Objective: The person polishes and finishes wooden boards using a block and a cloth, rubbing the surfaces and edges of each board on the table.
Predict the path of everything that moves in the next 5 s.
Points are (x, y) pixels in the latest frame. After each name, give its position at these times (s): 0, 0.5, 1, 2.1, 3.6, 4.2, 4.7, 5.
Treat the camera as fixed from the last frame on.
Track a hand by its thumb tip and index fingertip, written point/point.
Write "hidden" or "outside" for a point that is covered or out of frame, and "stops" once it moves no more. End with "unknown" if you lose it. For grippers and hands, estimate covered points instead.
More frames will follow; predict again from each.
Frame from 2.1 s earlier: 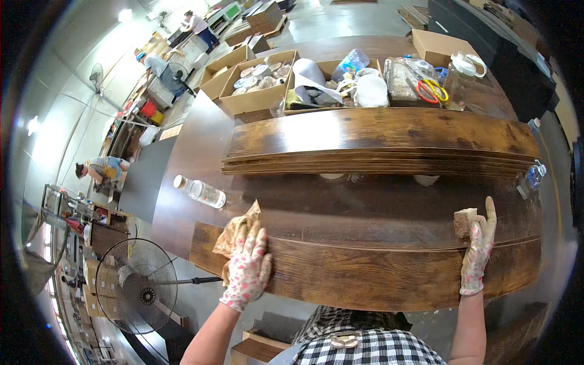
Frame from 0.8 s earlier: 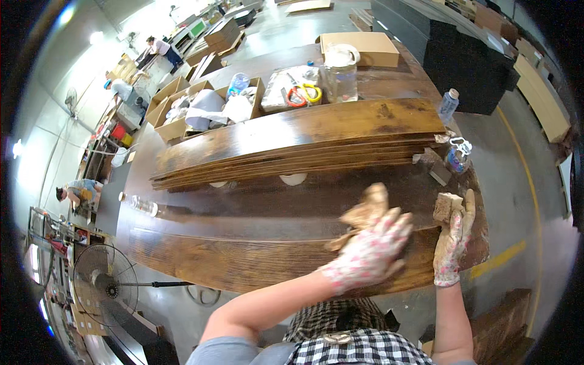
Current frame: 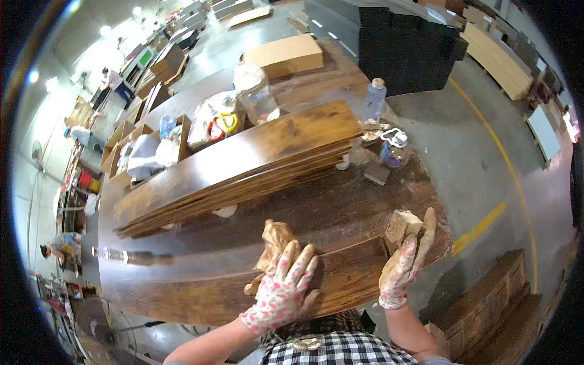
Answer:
stained tan cloth: (275, 246) (160, 267) (163, 267) (145, 293) (195, 285) (370, 281) (139, 285) (128, 279)
small sanding block: (402, 227) (389, 224) (261, 232) (196, 245) (201, 244) (430, 233) (420, 204) (427, 204)
long brown wooden board: (224, 299) (224, 299) (224, 299) (224, 299) (224, 299) (224, 299) (244, 287) (261, 280)
left hand: (326, 290)/(327, 253) (195, 285)/(184, 265) (189, 290)/(175, 267) (160, 312)/(157, 306) (211, 312)/(199, 292) (367, 320)/(376, 311) (127, 286)/(126, 285) (119, 281)/(118, 281)
right hand: (418, 241)/(432, 212) (398, 231)/(415, 197) (257, 236)/(274, 203) (184, 243)/(204, 216) (195, 246)/(209, 209) (442, 245)/(445, 222) (419, 210)/(439, 194) (426, 205)/(448, 191)

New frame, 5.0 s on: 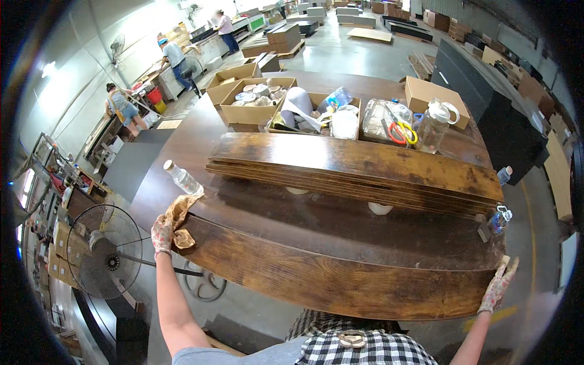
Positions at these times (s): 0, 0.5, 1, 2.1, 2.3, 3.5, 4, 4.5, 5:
stained tan cloth: (181, 219) (172, 214) (168, 262) (215, 287) (241, 265) (234, 180) (286, 152) (482, 177) (442, 170)
small sanding block: (504, 263) (536, 266) (512, 297) (513, 292) (519, 295) (493, 175) (490, 176) (497, 182) (508, 210)
long brown wooden board: (324, 283) (332, 286) (329, 299) (348, 291) (354, 264) (353, 170) (356, 169) (372, 169) (353, 157)
left hand: (168, 217)/(165, 216) (158, 207)/(163, 207) (156, 257)/(165, 247) (211, 283)/(212, 270) (239, 249)/(242, 237) (250, 168)/(249, 163) (289, 146)/(285, 136) (477, 194)/(478, 186) (433, 173)/(433, 163)
right hand: (505, 262)/(517, 258) (544, 266)/(544, 264) (520, 296)/(518, 289) (523, 292)/(514, 284) (525, 297)/(521, 285) (506, 173)/(502, 168) (498, 173)/(495, 165) (506, 185)/(502, 177) (519, 211)/(512, 202)

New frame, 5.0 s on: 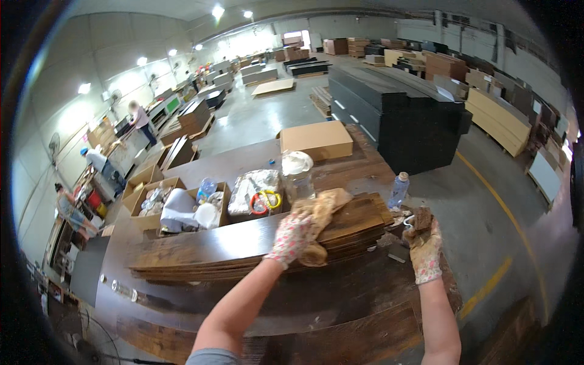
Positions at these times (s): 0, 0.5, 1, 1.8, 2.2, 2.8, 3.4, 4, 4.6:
stained tan cloth: (319, 219) (199, 243) (143, 246) (156, 332) (180, 322) (122, 333) (110, 325) (159, 334) (163, 337)
small sanding block: (421, 222) (324, 229) (286, 231) (217, 302) (217, 307) (233, 301) (205, 298) (118, 316) (121, 322)
long brown wooden board: (292, 349) (292, 349) (292, 349) (292, 349) (292, 349) (292, 349) (292, 349) (275, 327) (255, 331)
left hand: (308, 228)/(307, 217) (192, 250)/(190, 243) (138, 246)/(139, 246) (175, 348)/(164, 327) (201, 351)/(194, 332) (120, 323)/(119, 320) (109, 318)/(108, 315) (161, 340)/(156, 329) (166, 346)/(161, 331)
right hand: (437, 215)/(423, 210) (335, 212)/(324, 208) (291, 221)/(289, 213) (217, 294)/(219, 282) (216, 300)/(216, 290) (230, 292)/(234, 281) (198, 291)/(206, 280) (122, 320)/(115, 311) (127, 329)/(119, 323)

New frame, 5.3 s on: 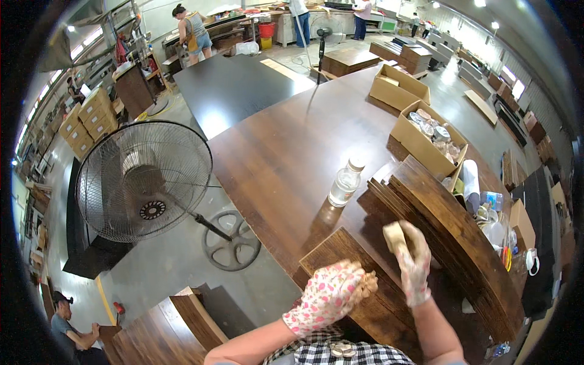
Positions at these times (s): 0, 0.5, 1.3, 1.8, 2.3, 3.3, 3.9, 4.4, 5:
stained tan cloth: (365, 285) (301, 260) (350, 304) (341, 302) (349, 306) (351, 309) (361, 327) (371, 327) (413, 364)
small sanding block: (394, 236) (382, 252) (346, 229) (381, 268) (399, 287) (439, 323) (399, 289) (458, 340) (451, 350)
long brown wooden board: (392, 319) (399, 327) (399, 330) (422, 337) (425, 342) (418, 341) (425, 345) (423, 345) (434, 361)
left hand: (362, 294)/(362, 271) (306, 255)/(303, 243) (345, 318)/(350, 300) (337, 316)/(346, 297) (344, 318)/(353, 302) (347, 320)/(356, 306) (352, 335)/(360, 320) (364, 340)/(374, 327) outside/(428, 349)
right hand: (392, 243)/(399, 223) (382, 258)/(393, 239) (343, 243)/(353, 221) (375, 283)/(390, 266) (394, 297)/(404, 289) (434, 326)/(437, 324) (392, 299)/(403, 288) (451, 340)/(453, 338) (449, 356)/(454, 350)

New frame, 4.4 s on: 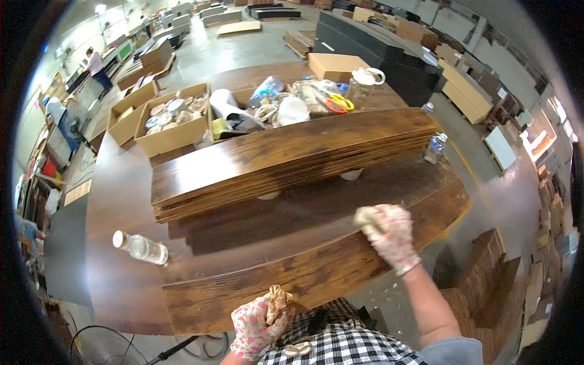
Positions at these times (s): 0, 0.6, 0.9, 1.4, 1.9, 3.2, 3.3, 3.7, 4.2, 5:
stained tan cloth: (278, 304) (363, 269) (390, 251) (388, 252) (371, 279) (445, 217) (442, 217) (456, 233) (442, 237) (436, 220)
small sanding block: (366, 218) (382, 217) (411, 204) (448, 180) (361, 232) (471, 188) (474, 191) (477, 212) (452, 184) (466, 209)
long brown wooden board: (338, 263) (379, 242) (393, 231) (395, 233) (389, 237) (414, 215) (411, 215) (414, 214) (381, 226) (343, 241)
left hand: (288, 316)/(280, 301) (366, 280)/(356, 248) (393, 258)/(383, 233) (390, 259)/(385, 236) (382, 281)/(373, 270) (443, 221)/(446, 203) (442, 223)/(444, 205) (450, 240)/(463, 228) (437, 239)/(447, 224) (439, 222)/(439, 201)
right hand: (358, 227)/(357, 224) (388, 222)/(384, 214) (418, 201)/(419, 201) (447, 186)/(449, 176) (366, 236)/(364, 228) (481, 194)/(476, 190) (482, 194)/(477, 190) (482, 215)/(483, 210) (451, 189)/(452, 179) (462, 216)/(471, 203)

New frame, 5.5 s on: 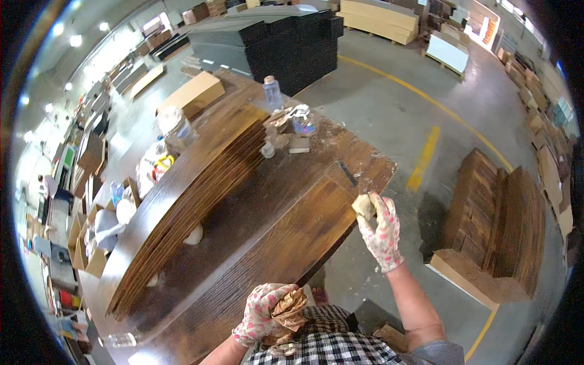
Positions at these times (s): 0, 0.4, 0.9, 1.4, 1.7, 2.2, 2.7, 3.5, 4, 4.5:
stained tan cloth: (289, 313) (277, 338) outside outside outside outside outside outside outside outside
small sanding block: (363, 206) (341, 231) (305, 272) (274, 301) (219, 350) (194, 364) outside outside (160, 322) (168, 326)
left hand: (300, 318)/(294, 287) (291, 344)/(277, 319) outside/(238, 359) outside outside outside outside outside outside outside
right hand: (361, 215)/(371, 195) (338, 238)/(347, 216) (306, 278)/(309, 264) (272, 304)/(270, 299) (223, 354)/(217, 348) outside/(187, 362) outside outside (155, 325)/(157, 310) (162, 329)/(164, 312)

